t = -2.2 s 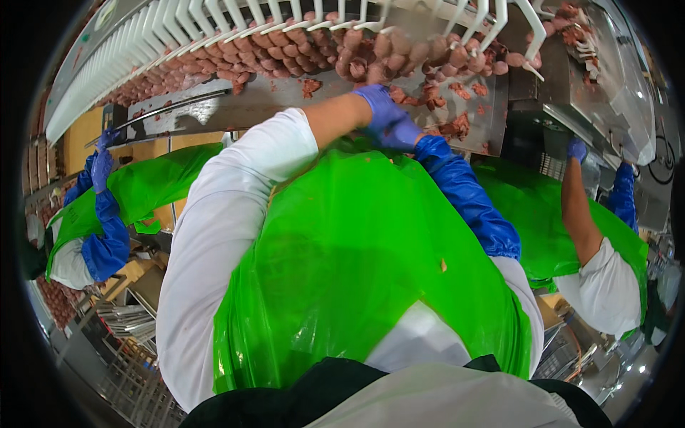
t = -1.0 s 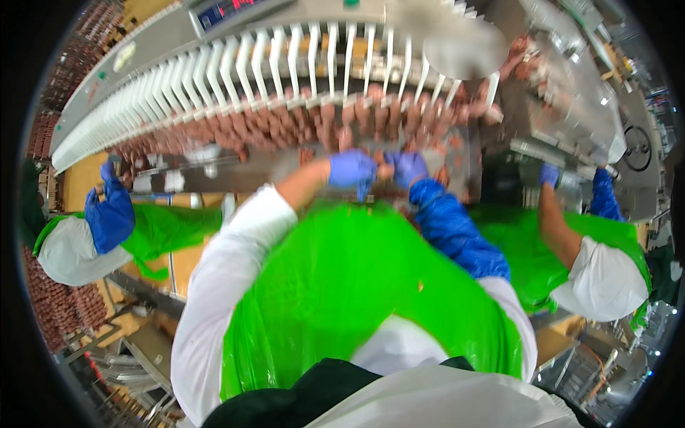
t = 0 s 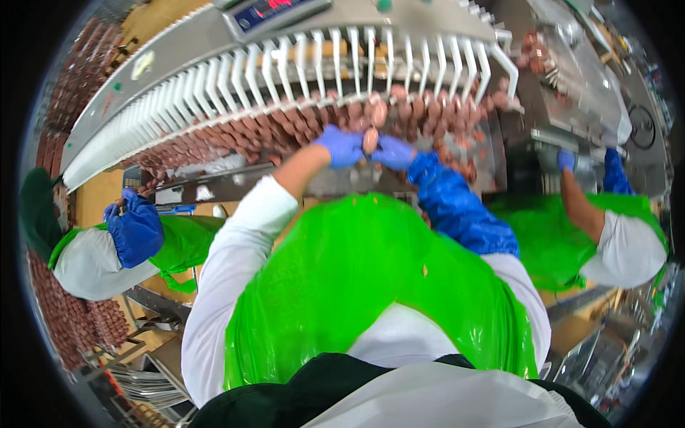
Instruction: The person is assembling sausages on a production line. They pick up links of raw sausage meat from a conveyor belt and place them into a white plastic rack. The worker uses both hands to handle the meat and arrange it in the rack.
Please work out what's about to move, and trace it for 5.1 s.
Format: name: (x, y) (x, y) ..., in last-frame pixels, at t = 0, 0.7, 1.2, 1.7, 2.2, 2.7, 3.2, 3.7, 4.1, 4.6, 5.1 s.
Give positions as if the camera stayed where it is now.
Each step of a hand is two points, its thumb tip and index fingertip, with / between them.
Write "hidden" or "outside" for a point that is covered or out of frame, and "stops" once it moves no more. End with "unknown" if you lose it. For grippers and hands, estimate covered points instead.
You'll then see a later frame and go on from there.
string of raw sausage links: hidden hidden hidden hidden hidden (463, 136) (446, 171) (454, 169) (489, 143) (459, 160) (444, 148)
left hand: (357, 155)/(352, 151) (369, 171)/(363, 160) (330, 177)/(333, 164) (382, 179)/(384, 172) (368, 172)/(372, 166) (352, 178)/(357, 173) (400, 164)/(406, 160) (404, 172)/(408, 170) (490, 155)/(489, 150) (455, 168)/(450, 174) (461, 140)/(468, 154)
right hand: (366, 152)/(362, 146) (377, 151)/(367, 149) (468, 174)/(475, 167) (473, 172)/(475, 168) (482, 155)/(493, 146) (453, 156)/(457, 154) (451, 178)/(449, 173) (460, 175)/(460, 174) (499, 149)/(494, 151) (476, 161)/(477, 161) (475, 138)/(473, 133)

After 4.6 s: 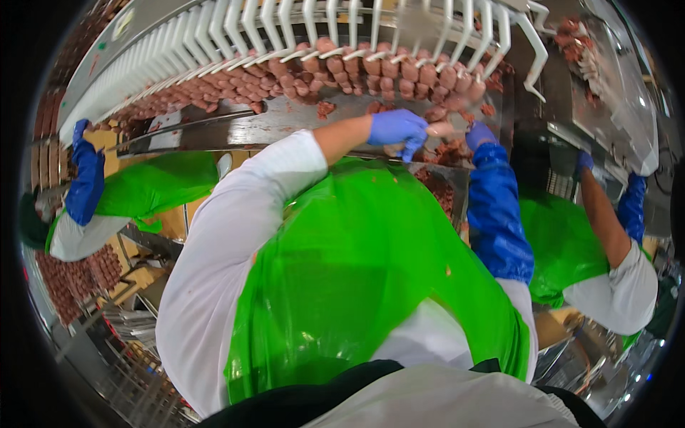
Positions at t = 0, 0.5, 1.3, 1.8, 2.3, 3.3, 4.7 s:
string of raw sausage links: (441, 127) (423, 110) (447, 105) (418, 111) hidden hidden hidden
left hand: (424, 140)/(415, 147) (427, 110)/(435, 130) (440, 145)/(433, 130) (400, 133)/(412, 112) (224, 140)/(227, 128) (190, 165)/(195, 153) unknown
right hand: (469, 129)/(471, 129) (471, 102)/(471, 96) (444, 124)/(437, 119) (443, 111)/(442, 106) (268, 114)/(264, 107) (199, 118)/(203, 114) (416, 63)/(409, 57)

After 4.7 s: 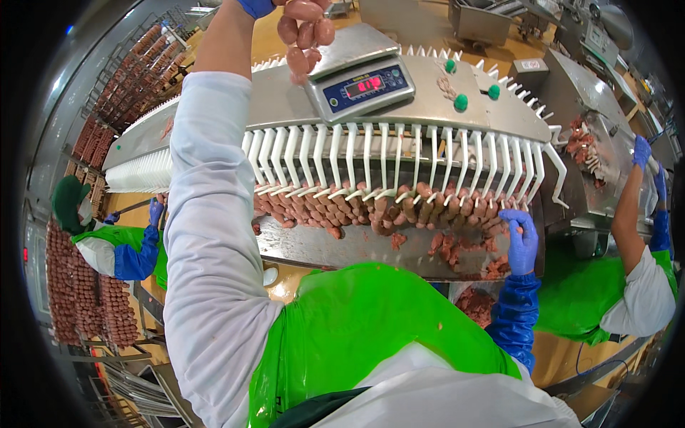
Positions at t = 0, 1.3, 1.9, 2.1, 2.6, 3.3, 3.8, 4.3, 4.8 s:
bunch of raw sausage links: (304, 32) (322, 245) (395, 208) (385, 213) (363, 233) (400, 246) (383, 237) (385, 226) (382, 227)
left hand: outside (295, 229)/(306, 231) (388, 234)/(395, 234) (374, 234)/(380, 241) (347, 232)/(359, 224) (384, 248)/(386, 253) (374, 241)/(377, 242) (375, 228)/(376, 229) (376, 228)/(383, 231)
right hand: (511, 223)/(507, 218) (301, 259)/(290, 249) (393, 181)/(392, 175) (392, 181)/(395, 177) (378, 263)/(371, 247) (392, 269)/(392, 248) (389, 255)/(388, 251) (392, 259)/(390, 254) (389, 250)/(387, 239)

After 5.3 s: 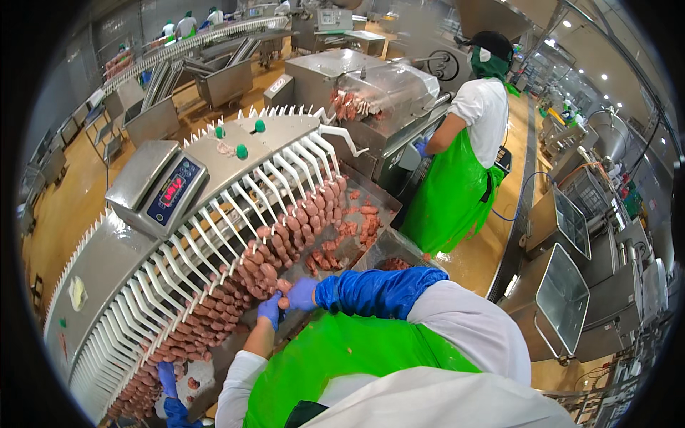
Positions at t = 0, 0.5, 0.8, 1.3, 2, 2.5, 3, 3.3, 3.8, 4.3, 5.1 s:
bunch of raw sausage links: (278, 287) (277, 287) (273, 290) (257, 297) hidden hidden hidden hidden hidden hidden hidden
long chain of sausage links: hidden hidden hidden hidden (325, 140) (333, 201) (354, 209) (362, 201) (350, 198) (339, 194) (360, 178)
left hand: (275, 290)/(282, 299) (288, 297)/(295, 296) (288, 298)/(296, 293) (265, 306)/(264, 310) (270, 363)/(273, 368) (266, 337)/(267, 341) (323, 252)/(320, 253) (361, 228)/(357, 213) (366, 208)/(369, 216) (344, 203)/(344, 211) (374, 198)/(363, 190)
right hand: (282, 307)/(291, 301) (297, 309)/(296, 306) (306, 299)/(300, 298) (360, 187)/(357, 187) (346, 135)/(334, 135) (332, 205)/(331, 210) (373, 219)/(375, 221) (381, 220)/(379, 221) (376, 182)/(371, 176) (349, 191)/(340, 191) (362, 197)/(354, 200)

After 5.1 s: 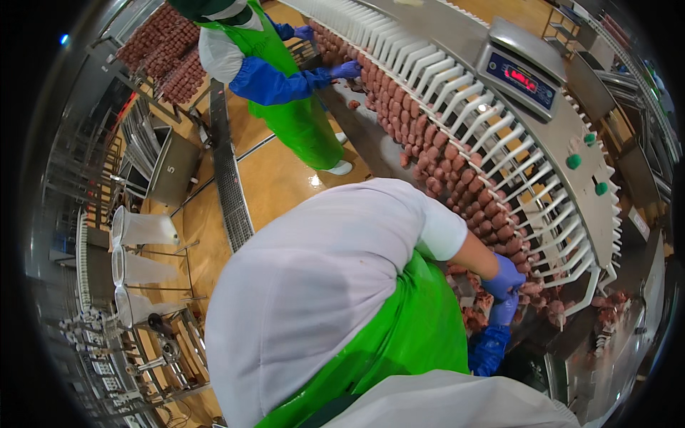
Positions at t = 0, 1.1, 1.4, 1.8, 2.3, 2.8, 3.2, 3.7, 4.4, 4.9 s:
long chain of sausage links: (532, 291) (516, 283) (516, 283) (516, 283) (516, 283) (516, 283) (516, 283) (516, 283) hidden hidden
left hand: (502, 296)/(514, 284) (424, 179)/(429, 175) (419, 152)/(417, 141) (443, 166)/(441, 149) (438, 173)/(442, 159) (434, 187)/(440, 158) (403, 176)/(405, 148) (429, 165)/(433, 144) (408, 183)/(409, 173) (440, 226)/(443, 222)
right hand: (508, 289)/(506, 279) (485, 319)/(485, 310) (492, 321)/(492, 313) (487, 328)/(488, 321) (476, 318)/(480, 311) (473, 315)/(475, 310) (470, 313)/(472, 308) (473, 314)/(477, 308) (528, 304)/(538, 307) (516, 301)/(523, 296)

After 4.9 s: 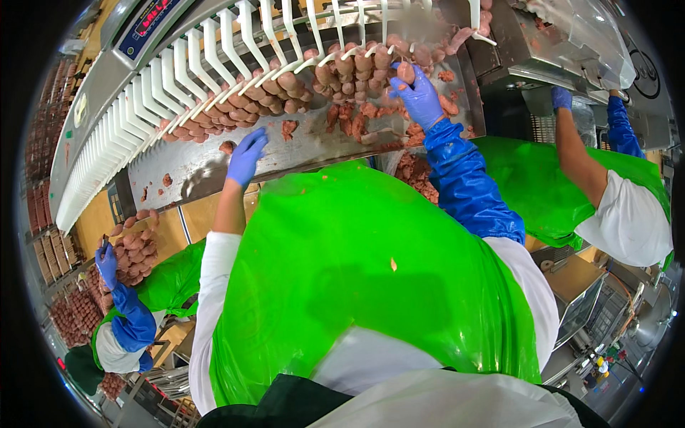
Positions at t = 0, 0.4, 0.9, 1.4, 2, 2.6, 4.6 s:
string of raw sausage links: (406, 73) (411, 98) (396, 98) (394, 92) (395, 94) (396, 91) hidden
left hand: (262, 140)/(265, 131) (408, 80)/(406, 88) (406, 79)/(407, 84) (396, 72)/(404, 78) (393, 74)/(399, 81) (392, 81)/(397, 83) (337, 118)/(334, 108)
right hand: (396, 81)/(397, 69) (399, 124)/(399, 115) (391, 125)/(386, 121) (392, 116)/(385, 117) (396, 118)/(394, 133) (411, 105)/(396, 106) (487, 61)/(513, 49)

